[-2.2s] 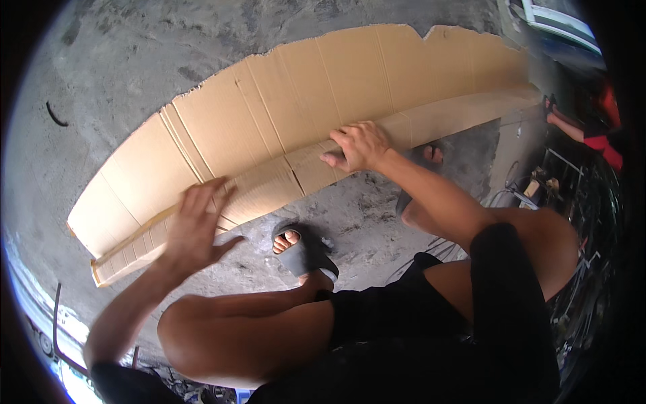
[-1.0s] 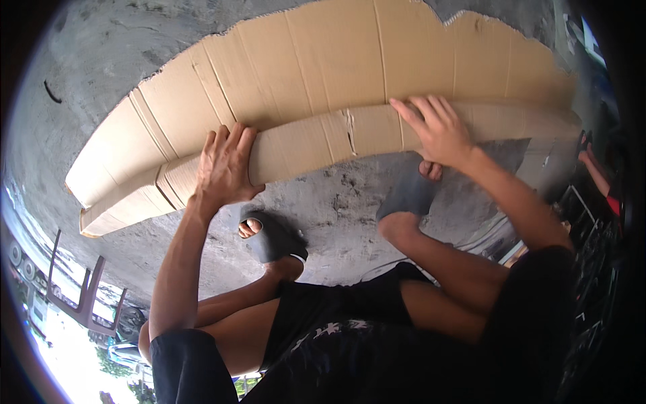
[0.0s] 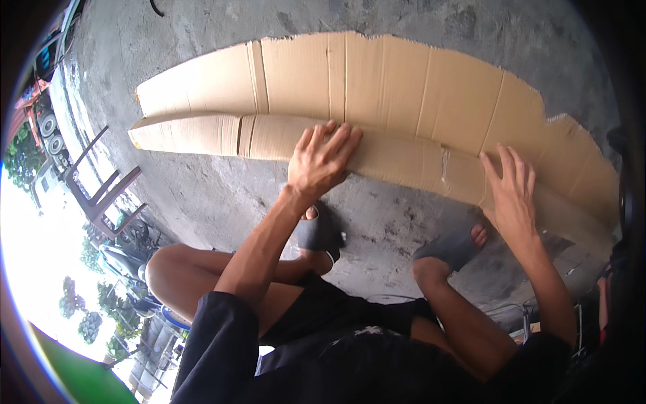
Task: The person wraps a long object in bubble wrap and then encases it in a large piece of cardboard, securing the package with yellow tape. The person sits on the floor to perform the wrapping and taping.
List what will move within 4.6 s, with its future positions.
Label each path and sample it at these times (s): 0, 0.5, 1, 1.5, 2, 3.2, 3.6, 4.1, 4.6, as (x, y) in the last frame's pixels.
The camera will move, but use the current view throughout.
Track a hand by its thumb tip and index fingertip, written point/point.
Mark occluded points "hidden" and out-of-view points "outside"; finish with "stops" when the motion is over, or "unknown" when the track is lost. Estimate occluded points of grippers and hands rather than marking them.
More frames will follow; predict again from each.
long brown cardboard wrap: (409, 136) (442, 122) (452, 126) (448, 120) (436, 112) (418, 100) (419, 101) (443, 99) (459, 91)
left hand: (341, 163)/(358, 131) (327, 150)/(353, 106) (336, 141)/(346, 88) (337, 134)/(340, 96) (342, 130)/(352, 76) (376, 129)/(369, 68) (381, 126)/(370, 67) (375, 122)/(368, 62) (389, 126)/(411, 64)
right hand: (493, 202)/(490, 154) (482, 189)/(490, 149) (490, 178)/(492, 144) (491, 178)/(512, 133) (504, 170)/(512, 117) (492, 149)/(513, 112) (498, 160)/(510, 118) (494, 149)/(507, 106) (510, 147)/(515, 88)

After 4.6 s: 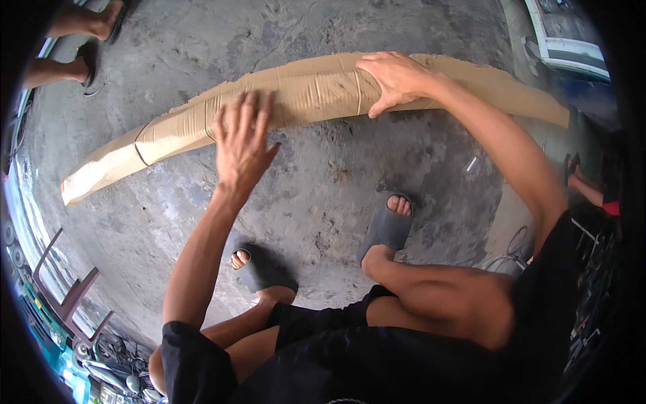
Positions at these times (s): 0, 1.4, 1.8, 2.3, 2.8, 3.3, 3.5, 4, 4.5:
long brown cardboard wrap: (313, 96) (324, 101) (323, 83) (311, 76) (325, 70) (315, 139) (316, 188) (325, 202) (320, 202)
left hand: (276, 150)/(267, 92) (285, 120)/(291, 89) (281, 95)/(291, 64) (286, 84)/(295, 54) (294, 96)/(297, 47) (286, 163)/(280, 113) (307, 213)/(297, 163) (327, 231)/(324, 187) (339, 221)/(359, 205)
right hand: (377, 115)/(361, 71) (399, 115)/(379, 85) (394, 89)/(372, 65) (397, 81)/(370, 57) (391, 82)/(372, 64) (413, 151)/(391, 127) (420, 202)/(394, 179) (411, 212)/(393, 183) (412, 201)/(391, 175)

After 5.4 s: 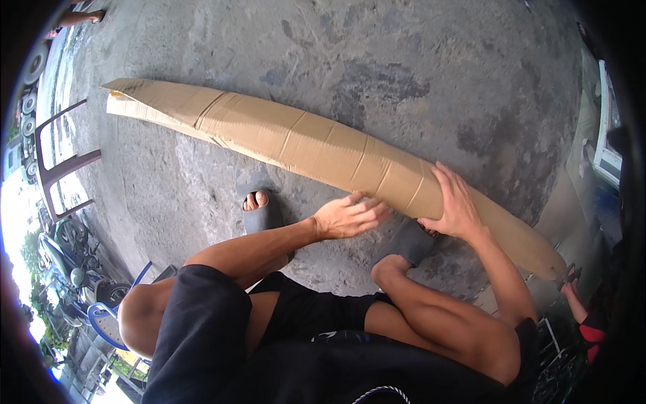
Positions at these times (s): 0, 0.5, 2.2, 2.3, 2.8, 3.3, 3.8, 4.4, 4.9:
long brown cardboard wrap: (353, 162) (356, 156) (388, 149) (394, 152) (396, 163) (371, 172) (368, 173) (379, 187) (390, 187)
left hand: (369, 221)/(391, 214) (355, 202)/(369, 186) (380, 180)/(393, 141) (379, 180)/(392, 140) (372, 195)/(395, 146) (315, 182)/(333, 145) (314, 187)/(330, 142) (268, 171)/(276, 149) (270, 172)/(275, 147)
right hand: (424, 220)/(435, 164) (434, 201)/(436, 157) (408, 123)/(405, 118) (405, 120)/(402, 114) (404, 195)/(420, 157) (395, 212)/(405, 185) (396, 215)/(407, 188) (446, 236)/(466, 211) (461, 245)/(477, 219)

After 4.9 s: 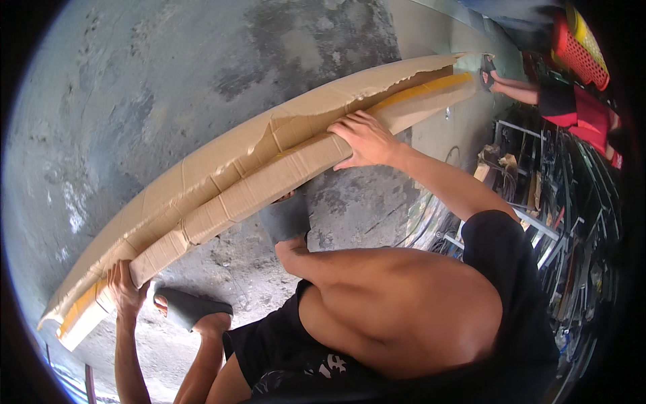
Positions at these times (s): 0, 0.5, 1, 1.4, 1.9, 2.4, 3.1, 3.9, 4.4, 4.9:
long brown cardboard wrap: (217, 197) (236, 185) (236, 173) (230, 171) (240, 165) (233, 172) (153, 217) (126, 232) (109, 245) (107, 251)
left hand: (147, 277)/(129, 260) (148, 278)/(126, 263) (136, 279)/(117, 269) (112, 291)/(91, 263) (116, 290)/(98, 265) (112, 299)/(97, 268) (115, 286)/(107, 251) (100, 292)/(81, 265) (69, 321)/(58, 302) (63, 331)/(49, 312)
right hand: (339, 165)/(330, 127) (390, 142)/(381, 113) (409, 127)/(407, 103) (388, 133)/(380, 99) (400, 124)/(391, 96) (401, 123)/(388, 93) (354, 150)/(334, 104) (131, 270)/(116, 235) (136, 267)/(118, 234) (141, 267)/(120, 236)

